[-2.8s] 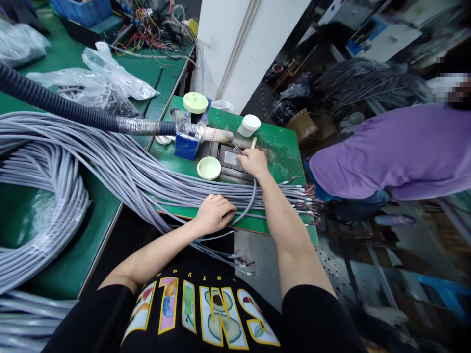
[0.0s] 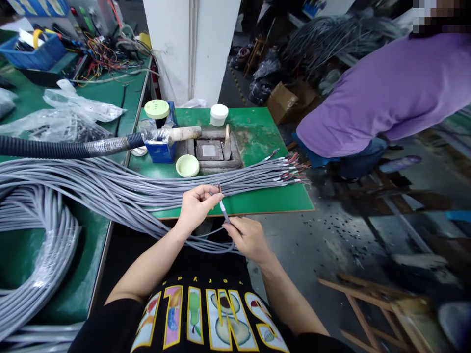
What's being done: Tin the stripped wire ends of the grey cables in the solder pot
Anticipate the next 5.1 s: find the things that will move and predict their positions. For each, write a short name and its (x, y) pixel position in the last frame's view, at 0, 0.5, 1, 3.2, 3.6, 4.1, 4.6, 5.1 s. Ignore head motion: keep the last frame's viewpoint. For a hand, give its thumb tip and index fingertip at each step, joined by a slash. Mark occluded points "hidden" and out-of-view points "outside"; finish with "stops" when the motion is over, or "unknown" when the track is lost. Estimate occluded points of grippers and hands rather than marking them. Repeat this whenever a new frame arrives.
grey cable with stripped wire ends: (227, 249) (227, 245) (225, 228) (239, 199) (240, 199) (241, 199) (233, 207) (228, 225)
left hand: (222, 194)/(219, 193) (232, 214)/(232, 216) (227, 202)/(225, 203) unknown
right hand: (224, 224)/(229, 235) (234, 206)/(228, 214) (231, 204)/(230, 204) (216, 144)/(217, 146) (215, 146)/(216, 146) (215, 147)/(216, 147) (216, 149)/(221, 156) (214, 175)/(217, 184)

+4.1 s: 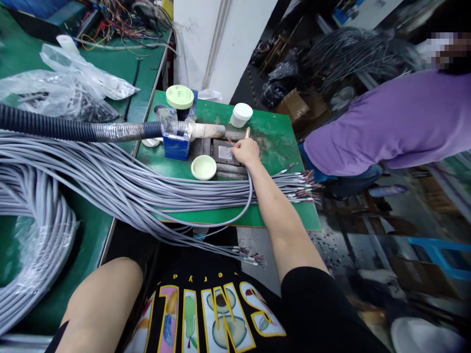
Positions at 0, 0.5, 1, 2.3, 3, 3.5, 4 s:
grey cable with stripped wire ends: (247, 206) (248, 220) (250, 247) (246, 255) (244, 272) (241, 275) (232, 251)
right hand: (233, 149)/(233, 149) (245, 157)/(248, 165) (245, 189)/(245, 199) (249, 204)/(248, 191) (268, 225)/(246, 216) (259, 208)/(262, 216) (246, 207)/(246, 211)

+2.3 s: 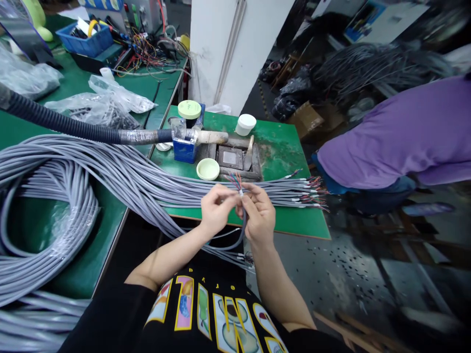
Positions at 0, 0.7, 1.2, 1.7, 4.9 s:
grey cable with stripped wire ends: (238, 241) (235, 256) (232, 258) (227, 239) hidden
left hand: (239, 193)/(233, 194) (246, 220)/(247, 229) (240, 222)/(243, 227) (247, 221)/(241, 220) unknown
right hand: (244, 196)/(244, 185) (258, 213)/(241, 207) (249, 196)/(254, 206) (240, 198)/(242, 204) unknown

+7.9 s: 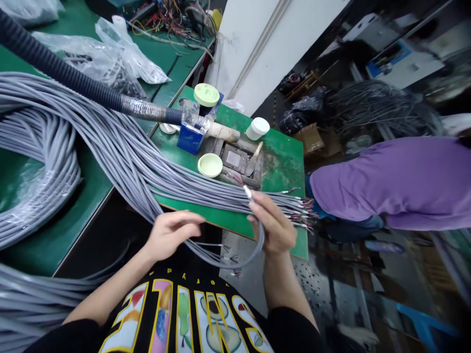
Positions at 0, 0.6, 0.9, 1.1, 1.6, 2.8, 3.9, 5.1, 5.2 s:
grey cable with stripped wire ends: (254, 255) (229, 265) (223, 272) (220, 271) (220, 272) (228, 254) (248, 212) (243, 281) hidden
left hand: (196, 224)/(202, 222) (244, 235)/(235, 246) (242, 232)/(228, 246) (241, 232)/(229, 244) (236, 221)/(228, 220) (230, 213)/(225, 214) (213, 194)/(213, 195) (228, 212)/(229, 209) (230, 218)/(234, 211)
right hand: (248, 215)/(249, 204) (235, 247)/(234, 244) (229, 246)/(226, 251) (227, 247)/(224, 253) (231, 243)/(226, 247) (232, 216)/(231, 218) (246, 159)/(248, 163) (292, 269)/(292, 273) (275, 273)/(275, 272)

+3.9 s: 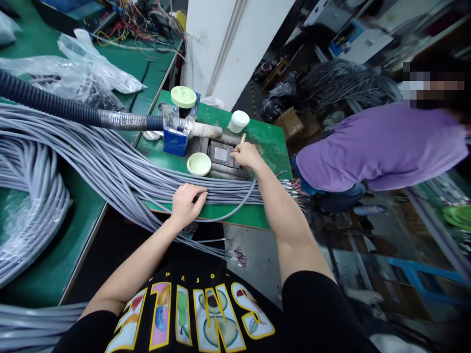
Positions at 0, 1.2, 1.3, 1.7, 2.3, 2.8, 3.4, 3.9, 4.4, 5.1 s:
grey cable with stripped wire ends: (243, 203) (249, 269) hidden hidden hidden hidden hidden hidden hidden hidden
grey cable with stripped wire ends: hidden hidden hidden hidden hidden (244, 220) (256, 267) (239, 271) (239, 270) (244, 266)
left hand: (206, 193)/(207, 194) (223, 208)/(224, 204) (226, 213)/(229, 205) (228, 219)/(235, 202) (233, 219)/(230, 199) (239, 222)/(230, 220) (247, 225)/(248, 216) (241, 217)/(231, 217) (232, 203)/(225, 201) (241, 216)/(237, 217)
right hand: (232, 154)/(234, 158) (290, 248)/(291, 252) (277, 255)/(276, 254) (224, 247)/(221, 239) (216, 248)/(215, 245) (253, 226)/(240, 219) (271, 235)/(259, 229) (236, 234)/(228, 233) (232, 233)/(224, 231) (242, 215)/(232, 215)

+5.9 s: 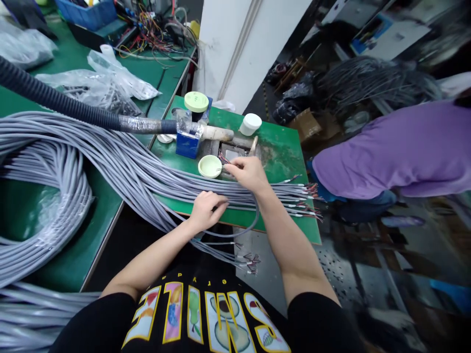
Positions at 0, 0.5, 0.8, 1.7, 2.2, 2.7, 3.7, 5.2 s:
grey cable with stripped wire ends: (255, 222) (249, 218) (255, 211) (258, 207) (260, 207) (251, 253) (237, 264) (241, 254)
left hand: (226, 202)/(227, 201) (225, 203)/(228, 203) (225, 203)/(228, 204) (225, 203)/(228, 204) (224, 203)/(227, 204) (230, 203)/(229, 199) (245, 224)/(244, 223) (232, 210)/(233, 209)
right hand: (225, 166)/(229, 175) (210, 163)/(213, 166) (221, 156)/(223, 159) (236, 155)/(239, 157) (242, 153)/(244, 157) (243, 191)/(244, 202) (252, 215)/(247, 215) (245, 218)/(232, 214)

